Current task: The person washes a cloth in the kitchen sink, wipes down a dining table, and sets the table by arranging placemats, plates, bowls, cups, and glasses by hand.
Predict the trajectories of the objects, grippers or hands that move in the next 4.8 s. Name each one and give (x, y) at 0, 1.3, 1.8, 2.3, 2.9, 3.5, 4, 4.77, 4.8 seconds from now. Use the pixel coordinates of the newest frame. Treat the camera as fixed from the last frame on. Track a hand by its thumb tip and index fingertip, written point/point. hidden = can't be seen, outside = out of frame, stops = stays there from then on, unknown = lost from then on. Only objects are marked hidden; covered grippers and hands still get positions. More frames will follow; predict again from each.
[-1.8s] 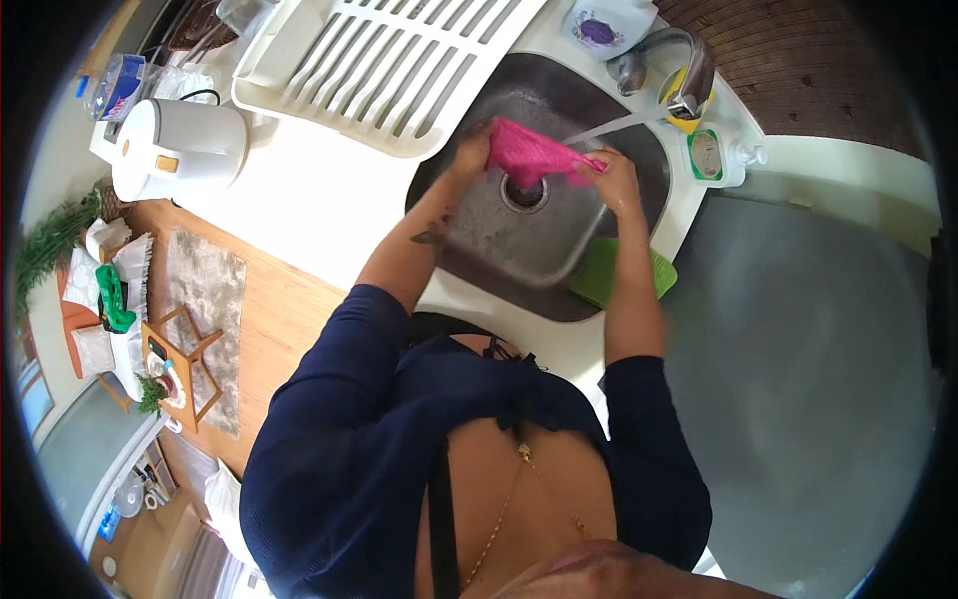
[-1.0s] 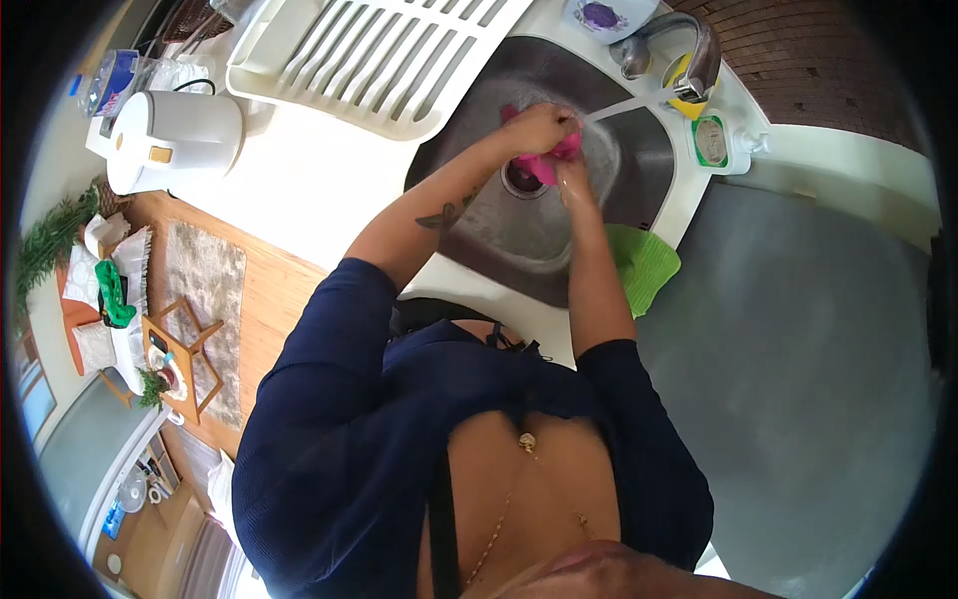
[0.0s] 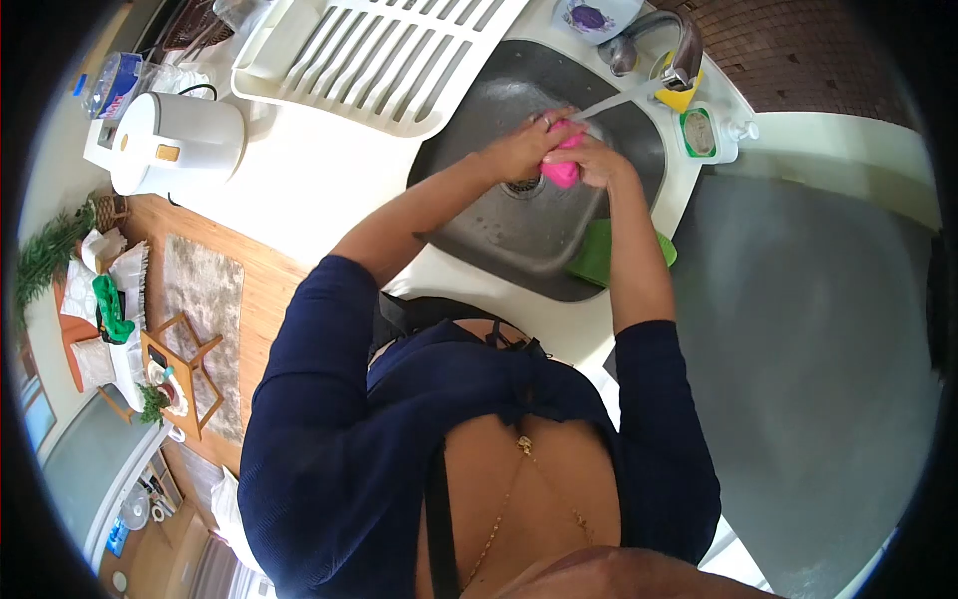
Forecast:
pink cloth: (563, 157) (623, 174) (602, 162) (579, 148) (578, 201) (296, 212) (366, 188) (267, 159) (265, 156)
left hand: (555, 149)/(583, 124) (633, 76)/(620, 89) (565, 172)/(599, 148) (570, 188)/(573, 166) (582, 236)/(569, 167) (205, 276)/(218, 289) (234, 312)/(246, 319) (149, 250)/(152, 244) (140, 251)/(143, 249)
right hand: (548, 154)/(536, 136) (606, 199)/(612, 189) (557, 192)/(564, 183) (588, 161)/(600, 145) (584, 194)/(567, 185) (287, 237)/(302, 194) (348, 176)/(367, 152) (248, 173)/(255, 150) (247, 175)/(255, 151)

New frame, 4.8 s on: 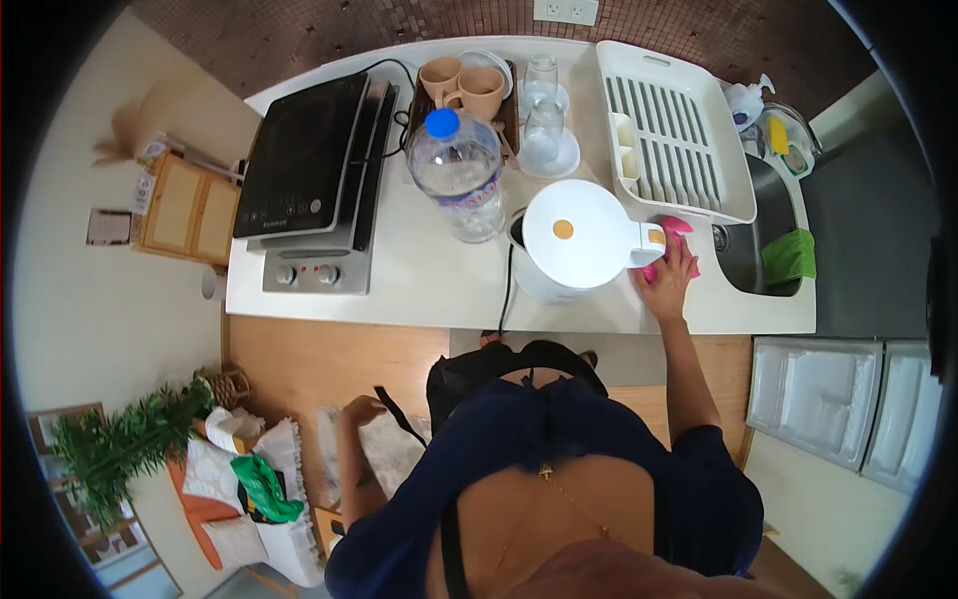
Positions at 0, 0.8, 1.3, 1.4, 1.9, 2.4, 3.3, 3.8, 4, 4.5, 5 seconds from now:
pink cloth: (672, 247) (668, 283) (697, 255) (726, 280) (818, 313) (759, 305) (734, 334) (661, 568) outside outside outside
left hand: (387, 410)/(385, 408) (441, 220)/(423, 179) (402, 246)/(366, 213) (399, 258)/(362, 229) (502, 415)/(485, 407) (665, 353)/(662, 346) (674, 356)/(668, 356) (705, 462)/(691, 457) (714, 502)/(700, 496) (760, 576)/(769, 571) outside
right hand: (641, 270)/(653, 247) (632, 290)/(650, 277) (665, 268)/(675, 246) (700, 291)/(709, 270) (815, 314)/(821, 310) (752, 312)/(762, 298) (724, 349)/(726, 338) (673, 568)/(673, 563) outside outside outside

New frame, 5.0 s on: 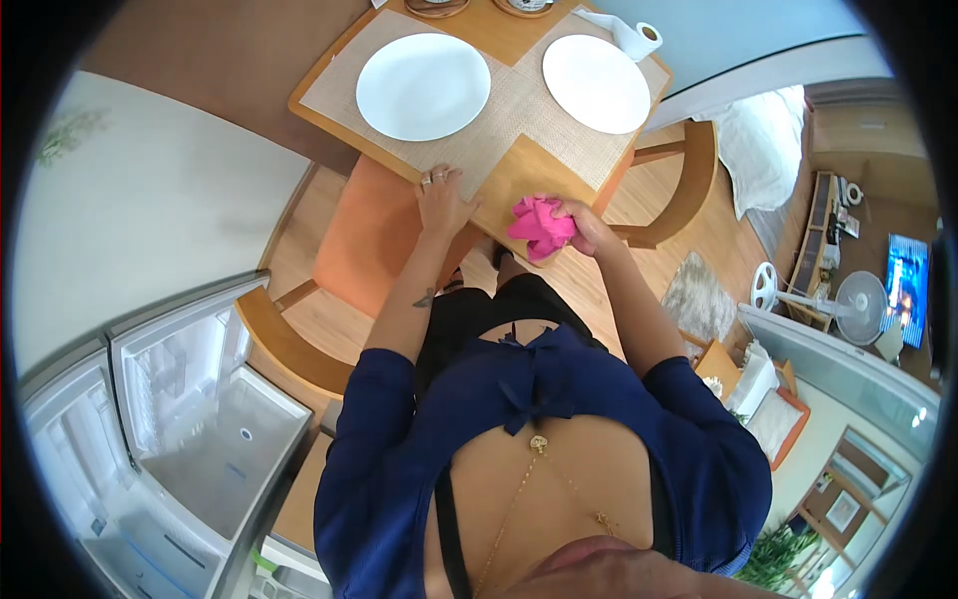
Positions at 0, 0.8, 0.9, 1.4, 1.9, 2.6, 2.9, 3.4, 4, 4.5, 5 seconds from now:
pink cloth: (540, 226) (582, 134) (567, 130) (462, 165) (554, 210) (380, 16) (353, 34) (332, 55) (509, 37) (519, 43) (522, 50)
beige woven placemat: (449, 138) (452, 117) (453, 116) (449, 119) (452, 135) (457, 164) stops
left hand: (474, 196)/(460, 171) (440, 128)/(430, 125) (440, 123)/(430, 121) (436, 123)/(430, 125) (448, 151)/(440, 146) (421, 149)/(367, 123) (424, 159)/(373, 137) (428, 155)/(374, 134) (377, 58)/(358, 41) outside (456, 0)/outside
right hand: (556, 214)/(537, 200) (594, 123)/(576, 114) (572, 123)/(559, 112) (459, 193)/(447, 177) (563, 231)/(544, 213) (380, 13)/(383, 5) (338, 50)/(338, 40) (326, 72)/(323, 71) (509, 13)/(504, 19) (528, 18)/(522, 25) (531, 27)/(528, 34)

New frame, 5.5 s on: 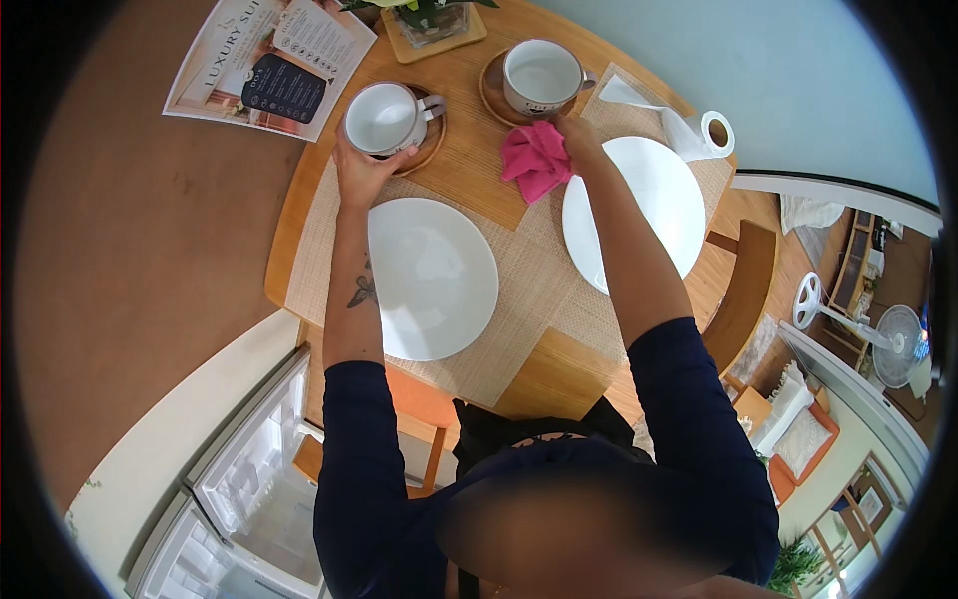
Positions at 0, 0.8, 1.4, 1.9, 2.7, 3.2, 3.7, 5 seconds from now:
pink cloth: (536, 159) (505, 200) (509, 196) (508, 195) (498, 169) (482, 189) (560, 385) (646, 382)
left hand: (417, 149)/(361, 109) (429, 34)/outside (418, 34)/(412, 15) (428, 32)/(418, 11) (420, 46)/(405, 25) (374, 65)/(362, 44) (344, 345)/(325, 330) (433, 375)/(379, 363)
right hand: (547, 119)/(542, 126) (499, 170)/(503, 165) (507, 163)/(508, 163) (508, 162)/(508, 161) (496, 165)/(498, 147) (485, 187)/(489, 181) (553, 410)/(547, 394) (642, 376)/(647, 337)

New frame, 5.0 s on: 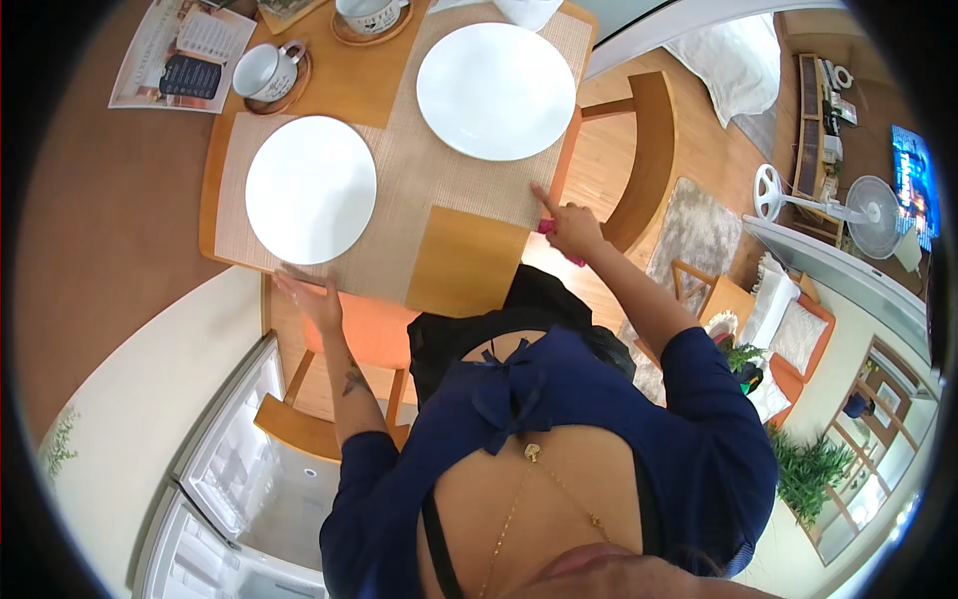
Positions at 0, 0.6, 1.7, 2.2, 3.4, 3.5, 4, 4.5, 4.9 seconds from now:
pink cloth: (554, 235) (598, 79) (587, 28) (698, 151) (574, 491) (573, 487) (593, 487) (534, 544) (480, 589)
white tissue roll: (528, 10) (528, 10) (528, 10) (673, 105) (698, 385) (703, 386) (696, 375) (697, 421) hidden
left hand: (336, 273)/(285, 270) (503, 205)/(474, 171) (446, 185)/(436, 162) (620, 181)/(610, 123) (692, 388)/(700, 379) (694, 389)/(704, 381) (697, 370)/(704, 359) (662, 430)/(664, 425) (602, 512)/(597, 500)
right hand: (550, 232)/(536, 185) (577, 43)/(580, 21) (564, 15)/outside (689, 130)/(695, 94) (581, 499)/(582, 495) (579, 493)/(580, 489) (599, 493)/(599, 489) (534, 555)/(535, 553) (483, 598)/(473, 597)

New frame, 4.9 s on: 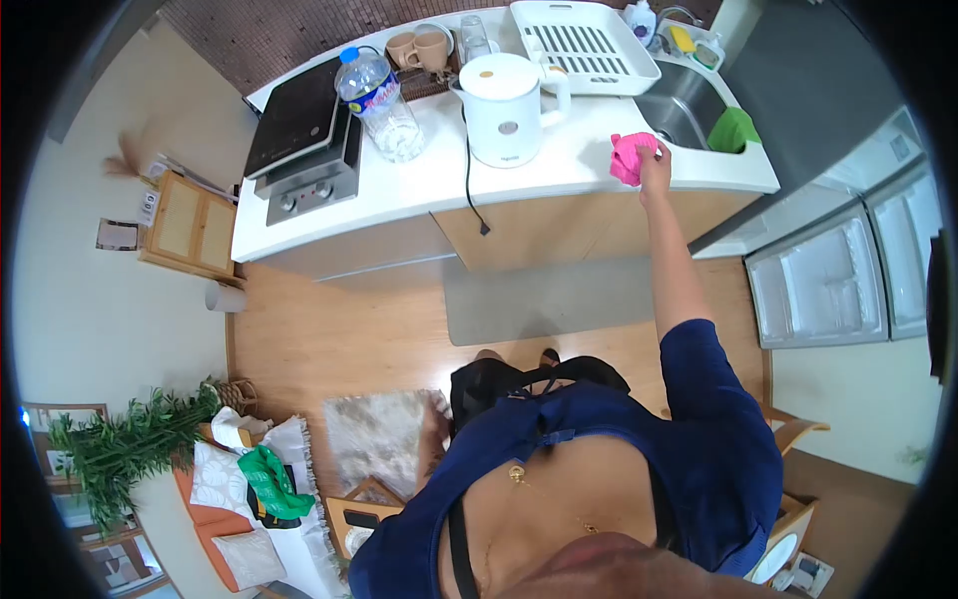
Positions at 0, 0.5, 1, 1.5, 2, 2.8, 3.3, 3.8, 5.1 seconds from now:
pink cloth: (632, 157) (604, 152) (604, 152) (604, 152) (604, 152) (604, 152) hidden hidden hidden
small white plates: (437, 33) (437, 33) (422, 28) (427, 5) outside (757, 453) (778, 554) (764, 571) (775, 558)
left hand: (424, 391)/(437, 390) (275, 142)/(285, 136) (306, 109)/(315, 108) (337, 51)/(344, 50) (245, 45)/(262, 23) (778, 440)/(785, 435) (798, 550)/(801, 549) (786, 544)/(783, 539) (785, 550)/(788, 548)
right hand: (639, 148)/(650, 141) (525, 2)/outside (424, 25)/(427, 23) (433, 1)/outside outside (758, 478)/(749, 479) (773, 569)/(767, 575) (761, 580)/(756, 585) (771, 572)/(770, 575)

